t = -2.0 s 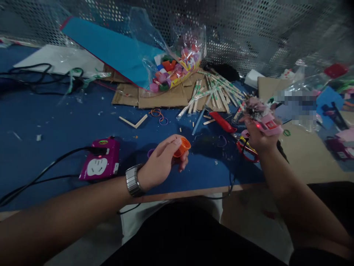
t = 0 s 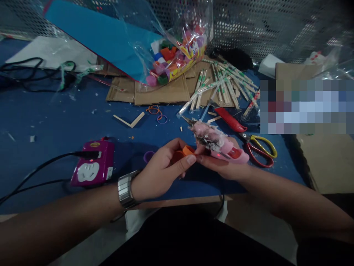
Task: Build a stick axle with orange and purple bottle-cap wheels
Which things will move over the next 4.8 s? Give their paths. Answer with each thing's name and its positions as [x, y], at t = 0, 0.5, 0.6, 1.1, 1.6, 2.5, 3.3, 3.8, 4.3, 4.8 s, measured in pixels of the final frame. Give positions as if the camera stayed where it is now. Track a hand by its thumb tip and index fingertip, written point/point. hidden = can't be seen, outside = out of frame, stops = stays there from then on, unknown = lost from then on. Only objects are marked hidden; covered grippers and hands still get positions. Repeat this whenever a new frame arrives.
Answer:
left hand: [199, 154]/[189, 156] [198, 155]/[189, 159] [198, 156]/[189, 159] [197, 154]/[189, 158] [200, 159]/[192, 159] [196, 155]/[194, 159] [197, 157]/[195, 161] [194, 153]/[197, 159] [197, 155]/[197, 160] [196, 156]/[198, 163]

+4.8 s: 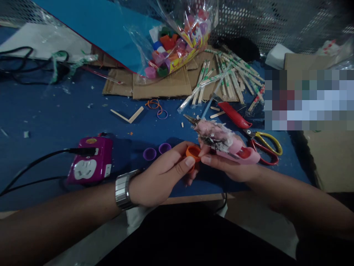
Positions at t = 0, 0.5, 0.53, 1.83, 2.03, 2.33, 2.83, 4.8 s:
pink hot glue gun: [225, 142] [222, 140] [221, 140] [222, 139] [221, 138] [219, 136] [221, 134] [223, 137]
orange bottle cap: [194, 153] [193, 151] [193, 151] [193, 152] [193, 153] [193, 152] [194, 152] [196, 160]
orange bottle cap: hidden hidden hidden [189, 168] [189, 168] [189, 168] [189, 168] [180, 159]
left hand: [199, 154]/[200, 161] [196, 149]/[199, 158] [197, 150]/[199, 159] [198, 150]/[200, 163] [198, 150]/[200, 163] [196, 150]/[199, 162] [196, 150]/[200, 160] [204, 175]/[193, 157]

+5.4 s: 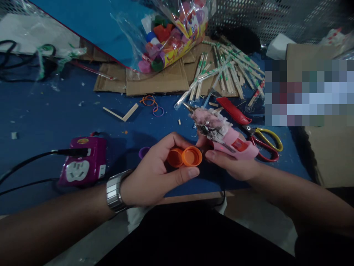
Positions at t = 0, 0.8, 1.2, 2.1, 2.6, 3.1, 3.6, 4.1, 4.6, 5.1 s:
pink hot glue gun: [222, 133] [225, 143] [225, 141] [225, 136] [222, 138] [222, 138] [220, 137] [222, 131] [220, 137] [222, 136]
orange bottle cap: [192, 157] [192, 158] [192, 158] [192, 157] [193, 161] [193, 159] [195, 162] [195, 160] [192, 153] [196, 145]
left hand: [202, 169]/[188, 154] [200, 177]/[187, 156] [201, 178]/[186, 158] [202, 175]/[187, 157] [202, 181]/[188, 160] [200, 179]/[187, 159] [204, 179]/[192, 163] [201, 174]/[200, 159] [195, 161]/[199, 148] [194, 157]/[195, 144]
right hand: [198, 157]/[196, 150] [200, 159]/[197, 156] [198, 153]/[201, 156] [200, 155]/[193, 145] [196, 150]/[197, 153] [198, 155]/[192, 149] [196, 150]/[195, 153] [198, 141]/[195, 139] [194, 165]/[190, 151] [193, 158]/[196, 151]

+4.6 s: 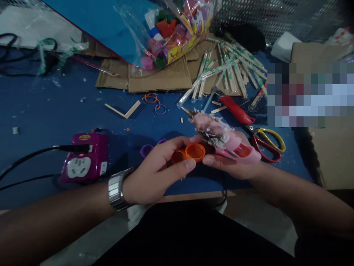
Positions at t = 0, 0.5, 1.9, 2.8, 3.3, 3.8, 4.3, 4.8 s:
pink hot glue gun: [223, 137] [226, 135] [214, 125] [230, 120] [229, 118] [230, 121] [231, 129] [230, 131]
orange bottle cap: [195, 151] [199, 144] [191, 142] stops
orange bottle cap: [178, 157] [181, 155] [169, 138] [168, 126] [176, 127] [175, 124] [180, 127] [181, 127]
left hand: [198, 160]/[201, 147] [197, 156]/[198, 143] [185, 136]/[180, 136] [168, 118]/[176, 121] [185, 134]/[177, 119] [181, 130]/[173, 117] [185, 141]/[178, 118] [187, 143]/[178, 120]
right hand: [197, 164]/[193, 149] [195, 157]/[199, 150] [193, 141]/[200, 136] [226, 123]/[216, 134] [213, 133]/[213, 130] [215, 139]/[211, 140] [210, 150]/[202, 136] [207, 150]/[198, 136]

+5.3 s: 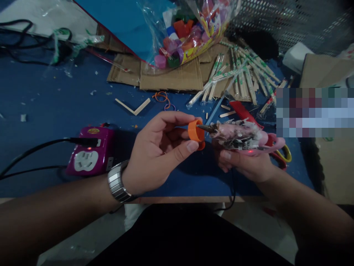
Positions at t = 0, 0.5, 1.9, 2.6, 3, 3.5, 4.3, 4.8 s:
right hand: [218, 154]/[212, 140] [216, 154]/[211, 141] [217, 157]/[205, 135] [217, 157]/[204, 136] [217, 158]/[205, 136] [216, 159]/[203, 136] [217, 160]/[206, 146] [216, 160]/[209, 149]

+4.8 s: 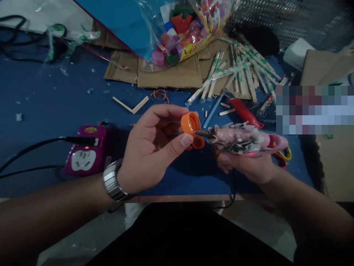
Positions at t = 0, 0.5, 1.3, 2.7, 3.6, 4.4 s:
orange bottle cap: [191, 123] [189, 122] [187, 121] [184, 118] stops
left hand: [195, 140]/[189, 117] [194, 138]/[189, 116] [186, 135]/[186, 110] [183, 132]/[183, 108] stops
right hand: [215, 159]/[208, 147] [215, 159]/[206, 144] [216, 157]/[206, 145] [217, 158]/[212, 145] [218, 153]/[213, 138] [218, 150]/[216, 135]

